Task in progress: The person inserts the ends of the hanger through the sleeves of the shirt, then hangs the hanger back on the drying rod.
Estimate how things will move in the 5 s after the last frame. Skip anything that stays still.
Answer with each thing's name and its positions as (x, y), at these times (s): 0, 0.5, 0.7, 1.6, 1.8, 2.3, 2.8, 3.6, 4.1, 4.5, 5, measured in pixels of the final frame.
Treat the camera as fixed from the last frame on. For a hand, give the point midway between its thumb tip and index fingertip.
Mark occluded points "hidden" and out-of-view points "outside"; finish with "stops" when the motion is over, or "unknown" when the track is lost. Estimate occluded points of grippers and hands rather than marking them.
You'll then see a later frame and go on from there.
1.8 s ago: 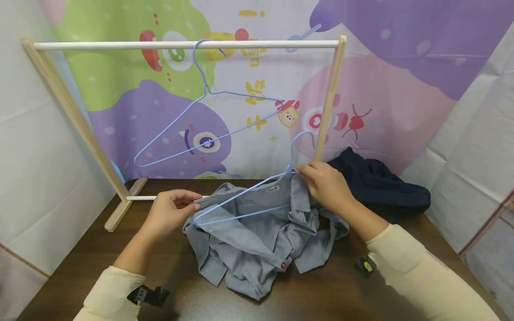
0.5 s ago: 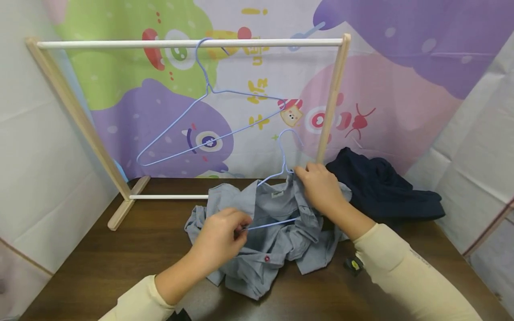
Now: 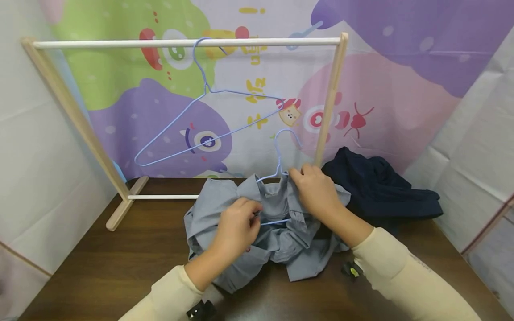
gray button-up shirt: (265, 237) (266, 236) (265, 236) (263, 234) (263, 232) (260, 227) (260, 231) (257, 232) (256, 233) (253, 235) (248, 237)
light blue wire hanger: (277, 190) (282, 192) (283, 191) (285, 189) (285, 186) (285, 176) (278, 181) (269, 181) (269, 183) (261, 191) (246, 192)
left hand: (257, 210) (249, 215) (231, 205) (198, 207) (208, 212) (222, 215) (238, 177) (232, 180) (225, 187) (215, 193) (200, 198)

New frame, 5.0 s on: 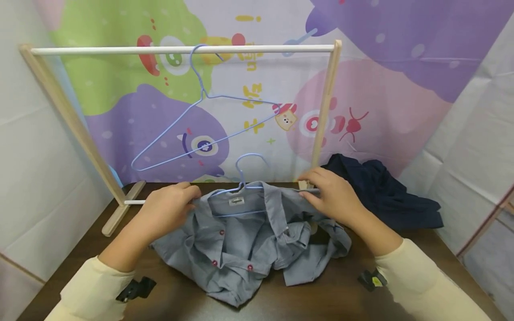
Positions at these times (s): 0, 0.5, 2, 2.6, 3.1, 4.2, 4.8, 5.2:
gray button-up shirt: (245, 241) (232, 238) (180, 244) (161, 242) (150, 241) (140, 215) (127, 180) (129, 165)
light blue wire hanger: (243, 196) (216, 192) (149, 199) (126, 200) (115, 200) (105, 160) (90, 115) (98, 100)
left hand: (197, 202) (171, 201) (102, 213) (80, 219) (68, 218) (54, 177) (36, 138) (46, 124)
right hand: (295, 186) (314, 168) (310, 146) stops

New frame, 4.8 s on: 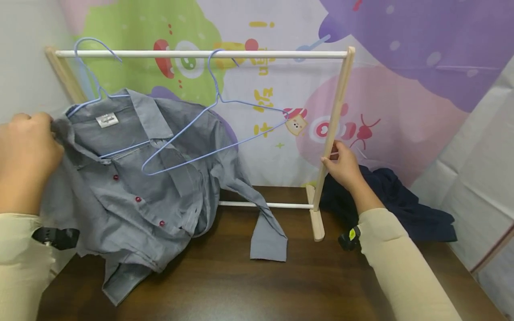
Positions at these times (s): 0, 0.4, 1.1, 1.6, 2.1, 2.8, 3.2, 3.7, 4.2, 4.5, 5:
gray button-up shirt: (141, 178) (143, 164) (148, 176) stops
light blue wire hanger: (108, 115) (116, 101) (129, 117) stops
left hand: (57, 136) (67, 123) (83, 134) (87, 134) (85, 135) (145, 183) (189, 203) (241, 212) (282, 218) (305, 219) (335, 215)
right hand: (319, 152) (319, 152) (319, 152) (320, 152) (320, 153) (328, 172) (333, 186) (347, 201) (379, 210) (396, 211) (400, 202)

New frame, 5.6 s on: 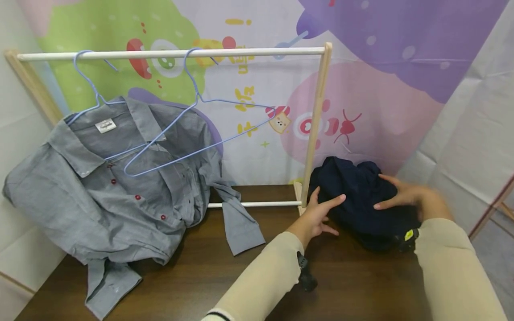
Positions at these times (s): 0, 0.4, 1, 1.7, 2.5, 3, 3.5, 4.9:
navy blue shirt: (363, 202) (356, 202) (360, 210) (355, 221) (344, 229) (323, 233) (297, 241) (285, 231)
left hand: (325, 189) (327, 195) (330, 205) (329, 214) (310, 222) (286, 221) (256, 230) (242, 213)
right hand: (370, 189) (359, 206) (364, 219) (361, 230) (346, 237) (326, 237) (296, 238) (283, 210)

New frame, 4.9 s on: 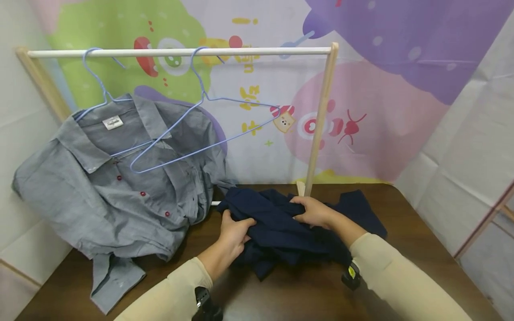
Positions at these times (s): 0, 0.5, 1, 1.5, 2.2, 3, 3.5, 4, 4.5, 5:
navy blue shirt: (288, 230) (286, 230) (288, 229) (289, 228) (289, 227) (288, 228) (289, 227) (289, 223) (288, 213) (284, 212)
left hand: (245, 212) (244, 211) (225, 225) (229, 221) (228, 200) (240, 227) (243, 210) (224, 189) (209, 176) (202, 180)
right hand: (286, 209) (296, 209) (318, 236) (313, 250) (332, 197) (330, 220) (342, 230) (351, 204) (357, 169) (333, 172)

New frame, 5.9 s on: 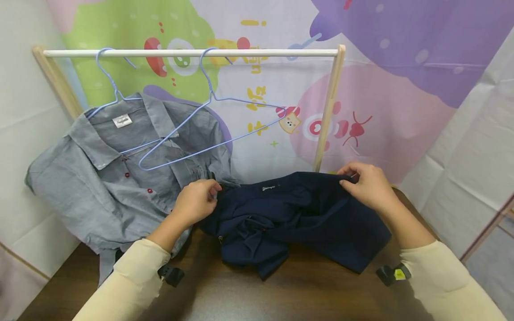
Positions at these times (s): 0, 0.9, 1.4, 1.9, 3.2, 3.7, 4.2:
light blue wire hanger: (216, 118) (216, 118) (216, 118) (218, 119) (224, 132) (229, 158) (240, 183)
left hand: (217, 193) (200, 143) (185, 126) (184, 132) (184, 145) (188, 165) (197, 183)
right hand: (333, 177) (335, 181) (335, 182) (335, 183) (336, 188) (338, 190) (340, 190)

